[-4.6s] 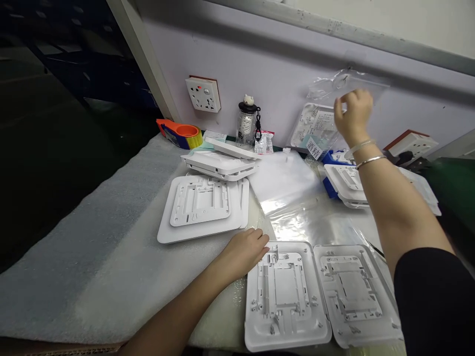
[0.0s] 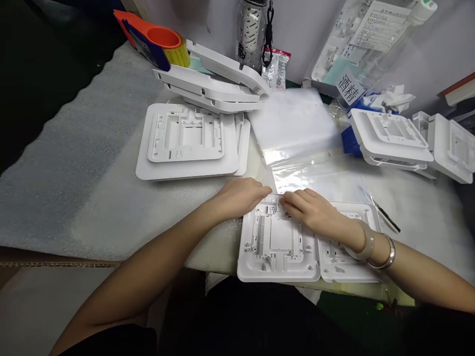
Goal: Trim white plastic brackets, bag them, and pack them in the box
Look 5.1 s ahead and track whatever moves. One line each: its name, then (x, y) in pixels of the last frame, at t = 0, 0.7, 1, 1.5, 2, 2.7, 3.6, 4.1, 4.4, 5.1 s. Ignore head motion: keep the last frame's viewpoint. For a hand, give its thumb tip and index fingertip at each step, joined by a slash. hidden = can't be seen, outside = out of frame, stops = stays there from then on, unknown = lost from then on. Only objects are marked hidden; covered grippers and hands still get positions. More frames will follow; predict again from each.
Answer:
white plastic bracket tray: (278, 237) (285, 240) (286, 238) (279, 240) (279, 263) (290, 259) stops
small white cleaning pad: (281, 200) (289, 202) (295, 201) (307, 201) (278, 227) (256, 229) (254, 242) (257, 224) (268, 216) (269, 215)
left hand: (266, 196)/(259, 203) (265, 198)/(256, 205) (263, 198)/(256, 206) (222, 229)/(245, 204) (280, 324)/(293, 279) (285, 290)/(295, 279) (285, 293)/(294, 280) (287, 293)/(298, 274) (286, 289)/(302, 271) (289, 299)/(300, 272)
right hand: (289, 207)/(283, 205) (302, 206)/(291, 205) (305, 205)/(297, 204) (317, 215)/(304, 205) (286, 233)/(276, 223) (262, 234)/(265, 250) (260, 244)/(269, 260) (265, 233)/(270, 249) (275, 218)/(272, 223) (277, 224)/(281, 237)

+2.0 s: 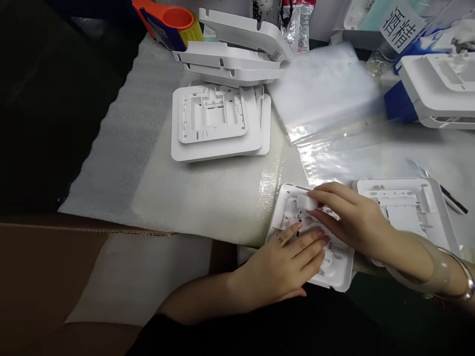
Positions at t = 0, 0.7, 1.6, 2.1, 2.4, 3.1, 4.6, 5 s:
white plastic bracket tray: (310, 237) (319, 237) (319, 237) (319, 238) (319, 236) (318, 237) (306, 220) (307, 220)
small white cleaning pad: (307, 202) (283, 206) (282, 217) (284, 202) (296, 192) (296, 192) (335, 193) (350, 204)
left hand: (312, 295)/(325, 255) (316, 265)/(326, 256) (316, 268)/(324, 256) (318, 268)/(329, 251) (317, 264)/(334, 248) (321, 274)/(332, 250) (319, 267)/(325, 235) (321, 266)/(326, 235)
right hand: (316, 209)/(305, 198) (289, 211)/(293, 227) (289, 219)/(298, 235) (293, 210)/(298, 226) (304, 193)/(300, 199) (305, 201)/(310, 214) (340, 196)/(335, 208) (357, 213)/(352, 214)

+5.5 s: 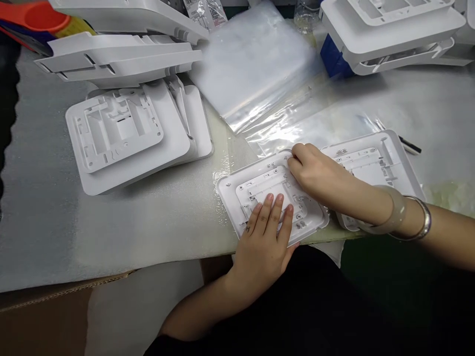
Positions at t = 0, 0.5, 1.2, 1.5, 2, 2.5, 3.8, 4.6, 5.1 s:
white plastic bracket tray: (272, 201) (269, 199) (271, 199) (271, 198) (271, 200) (273, 218) (275, 215) stops
small white cleaning pad: (290, 158) (314, 189) (314, 199) (317, 216) (359, 181) (303, 184) (303, 185) (300, 181) (302, 185)
left hand: (296, 239)/(292, 207) (298, 237)/(294, 205) (298, 237)/(296, 206) (297, 236)/(294, 205) (300, 290)/(317, 241) (297, 281)/(291, 219) (299, 266)/(295, 210) unknown
right hand: (302, 164)/(297, 179) (319, 201)/(318, 210) (328, 207)/(324, 218) (321, 224)/(321, 225) (356, 194)/(353, 179) (318, 192)/(303, 189) (314, 188)/(307, 197) (301, 184)/(299, 183) (315, 189)/(318, 202)

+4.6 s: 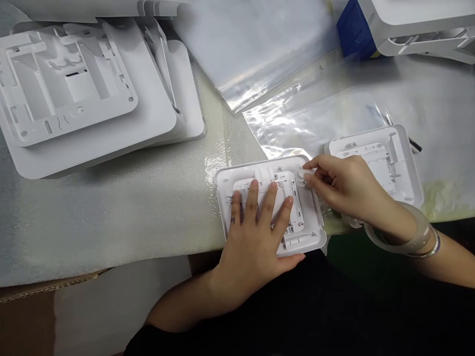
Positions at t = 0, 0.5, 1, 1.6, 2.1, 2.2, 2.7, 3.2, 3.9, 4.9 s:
small white cleaning pad: (306, 173) (305, 178) (305, 177) (304, 173) (302, 172) (297, 167) (299, 165) (305, 170) (295, 159) (304, 189)
right hand: (307, 176)/(304, 175) (320, 183)/(321, 196) (315, 178)/(318, 191) (309, 171)/(310, 182) (310, 172)/(310, 181) (308, 167)/(307, 175) (309, 163)/(309, 176) (312, 170)/(317, 183) (311, 162)/(303, 172) (318, 198)/(317, 211)

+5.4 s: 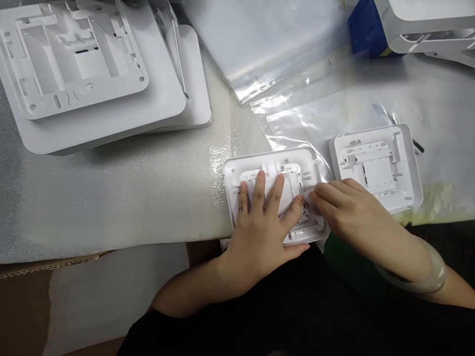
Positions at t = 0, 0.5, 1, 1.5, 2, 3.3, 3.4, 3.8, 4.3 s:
white plastic bracket tray: (275, 198) (272, 193) (271, 189) (274, 187) (271, 184) (269, 187) (269, 188) (269, 189) (274, 193)
small white cleaning pad: (309, 195) (298, 180) (331, 184) (321, 181) (324, 188) (322, 166) (320, 165) (317, 167) (319, 176)
left hand: (306, 242)/(301, 198) (303, 239)/(297, 197) (308, 232)/(296, 186) (296, 248)/(297, 193) (291, 234)/(290, 189) (282, 246)/(283, 189) (284, 245)/(284, 189) (286, 244)/(282, 189) (292, 247)/(280, 192)
right hand: (325, 198)/(314, 207) (305, 180)/(297, 183) (340, 189)/(329, 182) (336, 191)/(323, 182) (336, 194)/(333, 212) (326, 176)/(315, 166) (323, 172)/(313, 166) (325, 173)/(314, 168) (328, 175)/(324, 190)

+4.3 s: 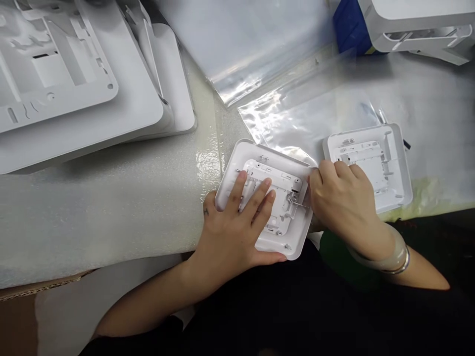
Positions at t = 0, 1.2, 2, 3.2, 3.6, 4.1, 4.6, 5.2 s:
white plastic bracket tray: (266, 199) (263, 196) (262, 198) (263, 194) (264, 195) (265, 194) (266, 195) (280, 207)
small white cleaning pad: (310, 179) (305, 156) (300, 155) (308, 204) (308, 203) (291, 209) (287, 213) (346, 210)
left hand: (286, 252)/(272, 197) (274, 249)/(278, 196) (276, 245)/(277, 198) (282, 243)/(280, 194) (281, 244)/(282, 195) (282, 241)/(281, 194) (284, 242)/(276, 185) (293, 251)/(269, 196)
right hand: (319, 177)/(316, 193) (313, 161)/(303, 160) (308, 160)/(303, 165) (322, 208)/(312, 216) (317, 208)/(311, 214) (303, 212)/(297, 220) (304, 217)/(291, 213) (355, 215)/(352, 209)

